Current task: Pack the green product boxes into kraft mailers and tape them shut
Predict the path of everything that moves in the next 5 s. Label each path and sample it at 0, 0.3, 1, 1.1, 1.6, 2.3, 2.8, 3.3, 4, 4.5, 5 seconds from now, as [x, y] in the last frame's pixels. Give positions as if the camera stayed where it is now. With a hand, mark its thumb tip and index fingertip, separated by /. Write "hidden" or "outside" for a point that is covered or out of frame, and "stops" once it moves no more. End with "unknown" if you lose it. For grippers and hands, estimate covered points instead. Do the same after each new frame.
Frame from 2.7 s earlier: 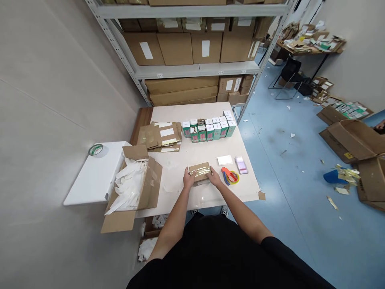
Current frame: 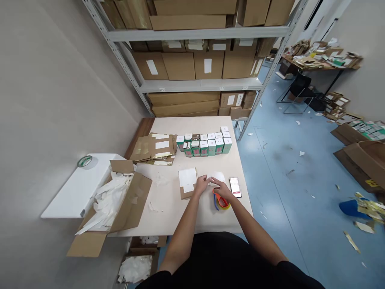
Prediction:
white adhesive label: [211, 180] [208, 183] [189, 177] [190, 176] [202, 180] [195, 171] [196, 171] [204, 182] [203, 182] [195, 187] [123, 215]
stack of white labels: [218, 177] [212, 182] [216, 180] [215, 180] [220, 181] stops
left hand: [212, 178]/[211, 182] [204, 179]/[205, 180] [183, 176]/[181, 176] [185, 176]/[183, 176] [204, 185]/[201, 182] [196, 176]/[194, 177] [197, 176]/[195, 176] [204, 179]/[204, 179] [203, 181]/[202, 177] unknown
right hand: [215, 189]/[210, 180] [215, 183]/[212, 181] [220, 180]/[219, 180] [218, 180]/[215, 177] [207, 180]/[208, 182] [209, 182]/[207, 183] [209, 181]/[209, 183] [207, 182]/[206, 183] [211, 184]/[210, 185] [199, 186]/[201, 185] [170, 204]/[176, 204]

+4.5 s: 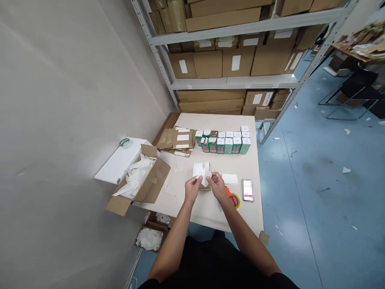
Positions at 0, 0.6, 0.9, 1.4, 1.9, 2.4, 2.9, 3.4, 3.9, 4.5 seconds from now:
white adhesive label: [203, 177] [143, 187] [105, 218] [63, 286] outside [82, 247] [152, 196] [191, 179] [196, 178] [203, 177]
label backing paper: hidden [179, 188] [135, 213] [126, 238] [128, 235] hidden hidden hidden hidden hidden
right hand: [207, 177]/[209, 177] [179, 187]/[185, 189] [132, 215]/[141, 213] [126, 236]/[128, 235] [130, 233]/[132, 229] [104, 243]/[113, 243] [151, 204]/[154, 208] [190, 186]/[193, 189] [197, 182]/[201, 187] [204, 183]/[207, 181]

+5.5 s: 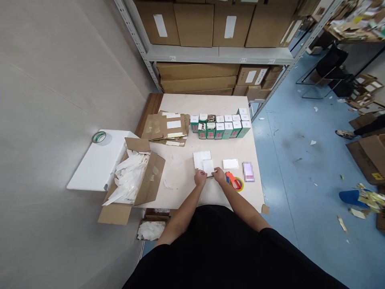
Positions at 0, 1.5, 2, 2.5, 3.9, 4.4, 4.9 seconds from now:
small kraft mailer box: [203, 163] [203, 162] [191, 166] [185, 169] outside outside outside
left hand: [206, 174]/[205, 174] [210, 174]/[210, 165] [194, 174]/[187, 165] [189, 179]/[182, 168] outside outside outside
right hand: [213, 173]/[213, 171] [211, 175]/[212, 170] [197, 178]/[197, 172] [192, 178]/[192, 173] outside outside outside

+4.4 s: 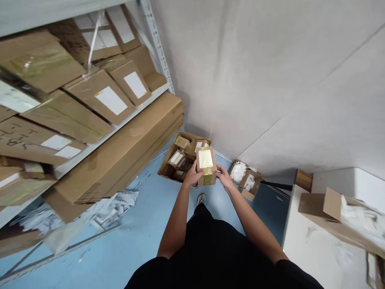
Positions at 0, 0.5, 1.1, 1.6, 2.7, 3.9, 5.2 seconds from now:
small kraft mailer box: [206, 165] [171, 164] hidden hidden hidden hidden hidden
left hand: [206, 171]/[197, 159] [177, 171]/[163, 165] [196, 153]/[193, 145] [314, 205]/[314, 191] outside outside outside
right hand: [213, 172]/[213, 166] [184, 159]/[182, 154] [210, 160]/[209, 157] [321, 231]/[329, 223] outside outside outside

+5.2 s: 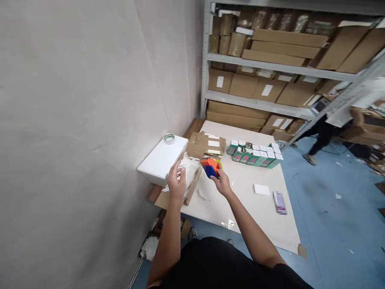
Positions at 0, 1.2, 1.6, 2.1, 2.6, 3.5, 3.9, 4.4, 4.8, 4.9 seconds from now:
orange and blue tape dispenser: [211, 167] [160, 158] stops
green product box: [238, 153] [238, 153] [238, 153] [238, 153] [236, 157] [231, 162] [226, 178] [226, 186] stops
left hand: [183, 169]/[180, 161] [165, 168]/[165, 162] [208, 161]/[209, 157] [232, 163]/[232, 159] unknown
right hand: [211, 176]/[212, 174] [176, 166]/[176, 160] [216, 170]/[216, 164] [241, 165]/[242, 159] [242, 157]/[245, 152] [238, 165]/[235, 158] [229, 185]/[227, 176] [228, 187]/[227, 185] [230, 185]/[230, 187] [230, 186]/[231, 188]

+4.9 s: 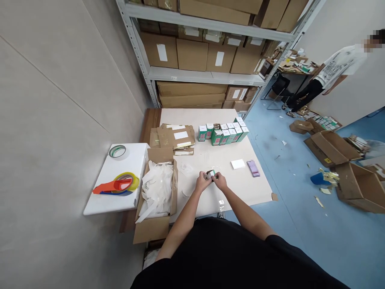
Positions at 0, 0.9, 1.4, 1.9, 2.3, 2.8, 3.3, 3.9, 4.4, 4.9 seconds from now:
cream bottle with silver lid: hidden [210, 175] [213, 175] [226, 154] [229, 155] [232, 157] [232, 152] [230, 150] [229, 152] [229, 154]
right hand: [213, 176]/[214, 177] [214, 177]/[213, 172] [212, 178]/[214, 172] [229, 150]/[227, 139] [232, 146]/[236, 125] [237, 167]/[230, 144] [234, 165]/[235, 141] [231, 166]/[237, 140] [229, 169]/[235, 142] [228, 170]/[235, 144]

